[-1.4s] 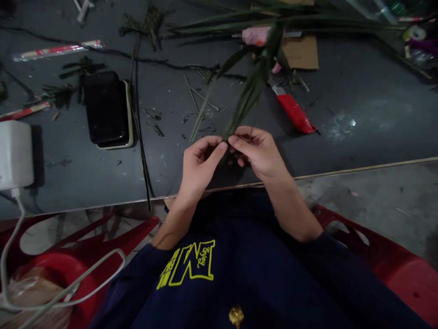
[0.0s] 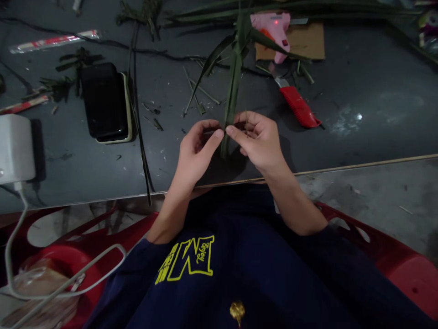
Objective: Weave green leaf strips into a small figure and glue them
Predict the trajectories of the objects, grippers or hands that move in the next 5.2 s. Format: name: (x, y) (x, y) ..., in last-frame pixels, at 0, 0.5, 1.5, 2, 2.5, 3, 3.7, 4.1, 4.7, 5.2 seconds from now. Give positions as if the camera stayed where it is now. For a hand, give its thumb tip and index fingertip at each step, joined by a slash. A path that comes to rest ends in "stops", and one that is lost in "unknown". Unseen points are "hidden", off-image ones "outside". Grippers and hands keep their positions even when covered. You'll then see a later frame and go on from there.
woven green leaf figure: (236, 69) (236, 77) (219, 104) (215, 101) stops
red utility knife: (296, 103) (296, 103) (289, 95) (276, 120) (259, 130) stops
left hand: (224, 130)/(219, 126) (223, 139)/(219, 136) (240, 172)/(224, 145) (239, 173)/(224, 146) (238, 172)/(225, 149) (234, 168)/(224, 149) (234, 168)/(225, 149) (233, 165)/(224, 148) (216, 151)/(223, 146) (213, 153)/(223, 147)
right hand: (219, 126)/(230, 126) (215, 126)/(228, 126) (277, 106)/(289, 85) (272, 124)/(270, 114) (256, 132)/(251, 133) (259, 128)/(250, 128) (259, 124)/(249, 128) (259, 125)/(252, 129) (256, 129)/(254, 130) (260, 124)/(257, 129)

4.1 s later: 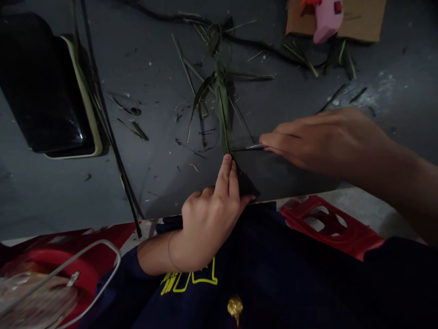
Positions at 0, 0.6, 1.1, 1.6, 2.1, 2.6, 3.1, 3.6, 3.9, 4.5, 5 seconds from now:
woven green leaf figure: (222, 101) (222, 101) (222, 101) (222, 101) (222, 101) (222, 101) (222, 101) (222, 101) (222, 101) (222, 101) (237, 130)
red utility knife: (277, 145) (277, 145) (281, 145) (286, 142) (271, 145) (271, 146) (277, 144) (281, 143) (328, 130) (331, 136) (331, 136)
left hand: (244, 187)/(231, 163) (224, 174)/(230, 161) (219, 176)/(230, 163) (220, 175)/(230, 163) (223, 172)/(230, 162) (226, 171)/(229, 162) (224, 173)/(228, 165) (220, 173)/(230, 165) (225, 178)/(229, 162) (209, 182)/(217, 166) (208, 152)/(212, 149)
right hand: (280, 138)/(269, 140) (275, 142)/(269, 139) (284, 139)/(273, 138) (283, 143)/(276, 134) (266, 146)/(266, 140) (273, 140)/(271, 139) (278, 140)/(274, 140) (283, 141)/(277, 134) (297, 130)/(286, 121) (230, 144)/(209, 138) (214, 144)/(213, 142)

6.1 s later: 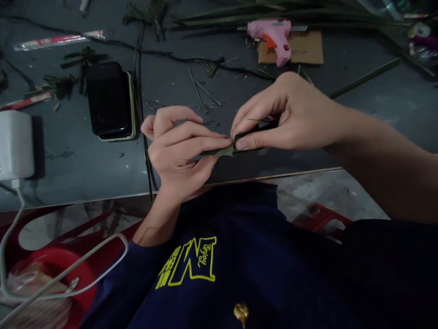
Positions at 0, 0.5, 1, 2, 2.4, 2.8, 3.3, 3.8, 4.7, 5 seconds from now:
woven green leaf figure: (264, 126) (244, 83) (221, 108) (218, 99) stops
red utility knife: hidden hidden (290, 121) (257, 150) (256, 152) (258, 152) (258, 150) (258, 145) (255, 154) (254, 153)
left hand: (218, 135)/(228, 143) (214, 130)/(225, 126) (217, 160)/(223, 150) (212, 146)/(213, 144) (216, 143)/(215, 141) (213, 143)/(215, 142) (212, 142)/(214, 142) (213, 140)/(215, 141) (212, 137)/(213, 135) (213, 136)/(215, 135)
right hand: (233, 149)/(231, 147) (229, 90)/(206, 97) (280, 133)/(293, 102) (254, 154)/(251, 142) (254, 155)/(253, 146) (257, 156)/(251, 145) (255, 154)/(251, 142) (254, 146)/(251, 138) (250, 158)/(250, 148) (250, 156)/(250, 147)

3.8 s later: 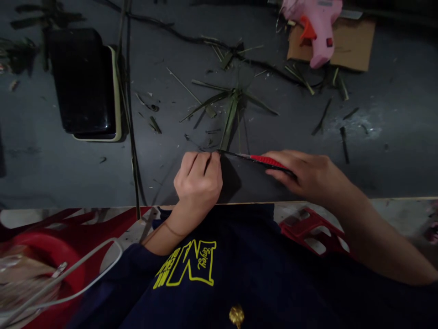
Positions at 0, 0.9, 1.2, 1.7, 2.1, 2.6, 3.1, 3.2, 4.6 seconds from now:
red utility knife: (267, 162) (262, 173) (261, 171) (263, 172) (262, 170) (260, 171) (261, 170) (261, 168) (316, 159)
left hand: (215, 155)/(218, 155) (215, 149)/(216, 148) (216, 149)/(218, 147) (215, 148)/(220, 153) (215, 149)/(219, 147) (216, 150)/(222, 147) (218, 148)/(221, 147) (217, 147)/(220, 146) (203, 143)/(198, 136)
right hand: (264, 169)/(261, 154) (257, 183)/(259, 170) (258, 180)/(259, 167) (259, 180)/(256, 166) (257, 178)/(258, 163) (256, 179)/(258, 164) (259, 177)/(259, 160) (258, 177)/(258, 159) (248, 179)/(245, 156)

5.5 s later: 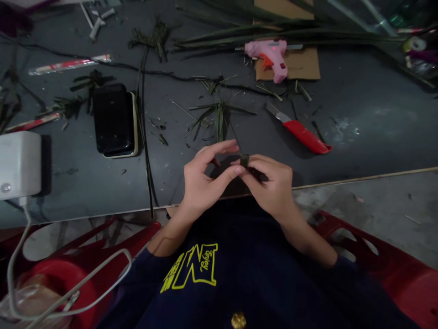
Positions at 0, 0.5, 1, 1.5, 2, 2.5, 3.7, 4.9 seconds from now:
short folded green leaf piece: (244, 162) (226, 149) (222, 150) (231, 156) (229, 153) (234, 164) (231, 162) (243, 174)
left hand: (242, 164)/(238, 145) (231, 152)/(230, 141) (228, 154)/(226, 145) (231, 154)/(227, 149) (226, 154)/(226, 154) (235, 162)/(234, 163) (226, 163)/(242, 160) (242, 188)/(239, 176)
right hand: (236, 167)/(231, 168) (228, 160)/(224, 155) (228, 158)/(223, 167) (227, 162)/(225, 169) (237, 151)/(234, 154) (232, 154)/(230, 161) (237, 161)/(232, 165) (221, 173)/(224, 165)

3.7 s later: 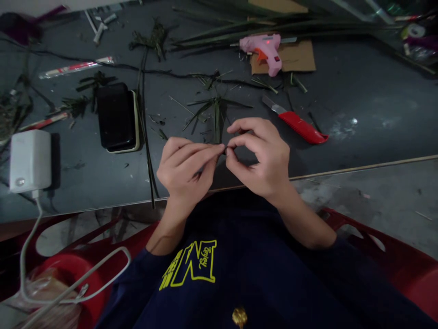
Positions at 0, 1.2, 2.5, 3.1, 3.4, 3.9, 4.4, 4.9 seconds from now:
short folded green leaf piece: (225, 149) (237, 161) (221, 149) (226, 147) (224, 146) (221, 146) (221, 143) (221, 147)
left hand: (221, 150)/(234, 145) (235, 173)/(231, 160) (223, 152)/(222, 155) (224, 147)/(224, 149) (224, 146)/(219, 149) (222, 148)/(222, 151) (219, 146)/(218, 149) (223, 150)/(222, 152)
right hand: (231, 148)/(226, 152) (217, 163)/(220, 155) (227, 148)/(225, 149) (227, 147)/(224, 150) (226, 147)/(224, 147) (220, 149)/(224, 152) (226, 146)/(224, 149) (224, 143)/(223, 147)

